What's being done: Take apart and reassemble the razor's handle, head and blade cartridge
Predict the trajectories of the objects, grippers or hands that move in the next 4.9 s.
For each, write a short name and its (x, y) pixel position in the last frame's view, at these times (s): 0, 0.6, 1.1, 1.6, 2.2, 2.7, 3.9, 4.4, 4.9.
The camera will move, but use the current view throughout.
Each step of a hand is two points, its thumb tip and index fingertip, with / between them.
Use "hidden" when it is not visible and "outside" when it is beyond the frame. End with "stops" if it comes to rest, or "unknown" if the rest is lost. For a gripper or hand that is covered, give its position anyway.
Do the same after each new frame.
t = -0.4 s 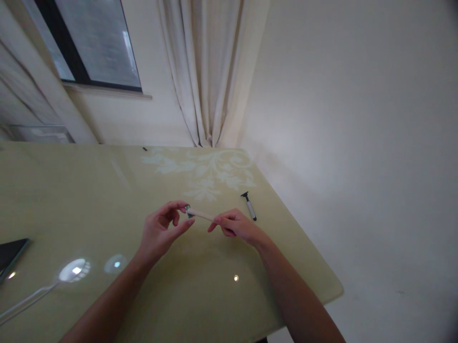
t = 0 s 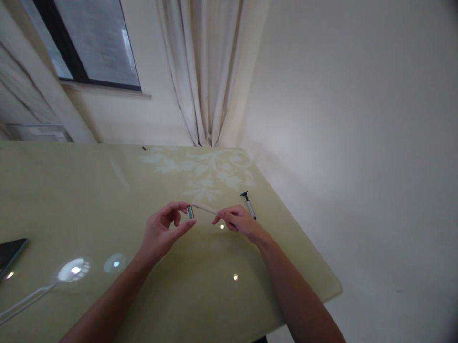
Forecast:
right hand: (217, 213)/(212, 226) (216, 213)/(213, 226) (217, 212)/(213, 227) (216, 213)/(213, 228) (217, 213)/(214, 228) (218, 212)/(216, 226) (217, 215)/(217, 226) (215, 213)/(217, 226) (216, 211)/(218, 218)

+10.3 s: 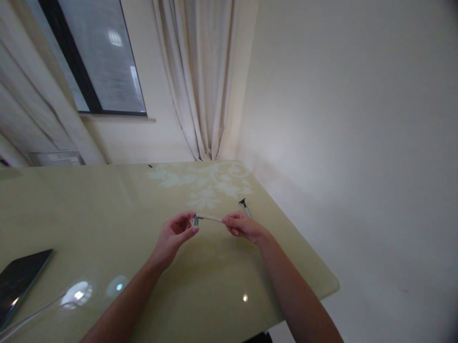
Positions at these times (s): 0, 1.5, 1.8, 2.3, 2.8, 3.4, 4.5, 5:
white toothbrush: (218, 220) (214, 223) (212, 222) (255, 198) (255, 200) (256, 208) (259, 210) (259, 210)
green and black blade cartridge: (195, 221) (194, 223) (195, 223) (209, 214) (231, 210) (231, 212) hidden (230, 211)
left hand: (197, 228)/(195, 216) (196, 228)/(194, 216) (196, 228)/(194, 216) (210, 215)/(208, 212) (231, 213)/(230, 207) (233, 214)/(230, 209) (222, 223)/(222, 227) (224, 213)/(224, 206)
right hand: (220, 221)/(227, 231) (219, 221)/(225, 233) (218, 220)/(222, 233) (255, 188)/(245, 196) (259, 203)/(256, 207) (262, 212)/(262, 212) (221, 213)/(229, 223) (247, 199)/(248, 207)

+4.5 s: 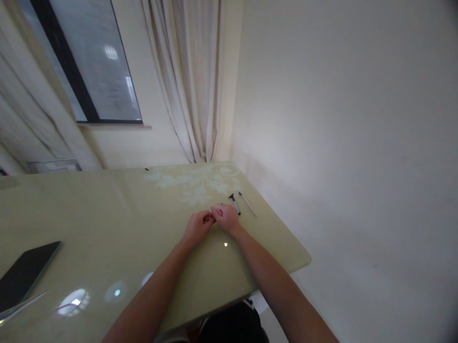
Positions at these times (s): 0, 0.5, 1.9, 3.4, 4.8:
white toothbrush: (248, 204) (248, 204) (248, 204) (192, 210) (191, 202)
green and black blade cartridge: hidden (222, 207) (165, 214) stops
black and silver razor handle: (236, 206) (234, 200) (178, 211) (176, 217) (175, 218)
green and black blade cartridge: (231, 195) (231, 196) (175, 205) stops
left hand: (214, 218)/(214, 221) (216, 209)/(216, 203) (167, 216)/(165, 213) (179, 225)/(172, 236) (178, 226)/(172, 238)
right hand: (213, 209)/(220, 217) (237, 195)/(238, 202) (179, 213)/(180, 211) (195, 217)/(192, 215) (195, 210)/(196, 213)

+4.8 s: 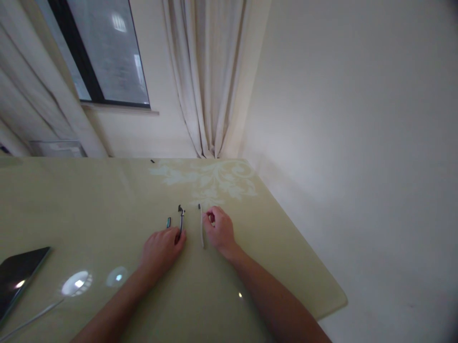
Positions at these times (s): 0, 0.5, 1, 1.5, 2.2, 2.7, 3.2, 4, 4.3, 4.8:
green and black blade cartridge: (169, 222) (169, 222) (169, 222) (169, 222) (169, 222) (169, 222) (169, 222) (209, 225) stops
black and silver razor handle: (181, 223) (197, 225) (214, 229) (209, 241) (238, 208) (251, 202) (237, 209) (225, 220) stops
green and black blade cartridge: (180, 208) (197, 203) (198, 227) (193, 243) (219, 219) (230, 210) (232, 211) (237, 212) stops
left hand: (184, 231)/(177, 244) (196, 241)/(190, 248) (198, 243)/(196, 218) (197, 249)/(198, 232) (222, 226)/(220, 215) (233, 217)/(229, 206) (167, 223)/(163, 209) (209, 232)/(207, 219) (210, 231)/(210, 219) (207, 229)/(206, 219)
right hand: (204, 215)/(205, 219) (193, 216)/(192, 221) (207, 230)/(206, 240) (202, 243)/(205, 256) (241, 197)/(230, 214) (255, 192)/(243, 206) (240, 199)/(229, 214) (212, 223)/(209, 223) (212, 227)/(209, 225) (211, 228)/(211, 226)

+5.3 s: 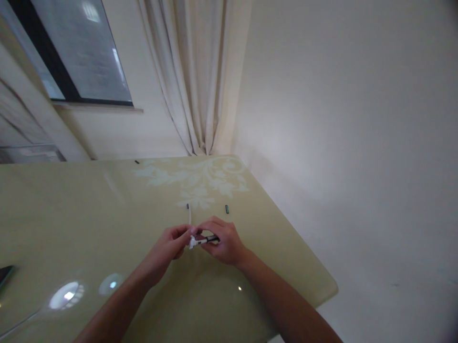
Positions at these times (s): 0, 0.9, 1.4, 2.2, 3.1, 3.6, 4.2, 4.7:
black and silver razor handle: (205, 240) (207, 226) (207, 227) (206, 230) (204, 230) (206, 228) (210, 228) (210, 229)
left hand: (197, 226)/(198, 240) (192, 233)/(195, 219) (193, 234)/(193, 218) (194, 238)/(194, 222) (194, 236)/(193, 222) (195, 237)/(194, 220) (197, 237)/(198, 221) (200, 236)/(198, 220)
right hand: (199, 241)/(193, 232) (205, 223)/(198, 232) (204, 223)/(198, 232) (202, 227)/(197, 237) (200, 227)/(195, 238) (199, 229)/(199, 238) stops

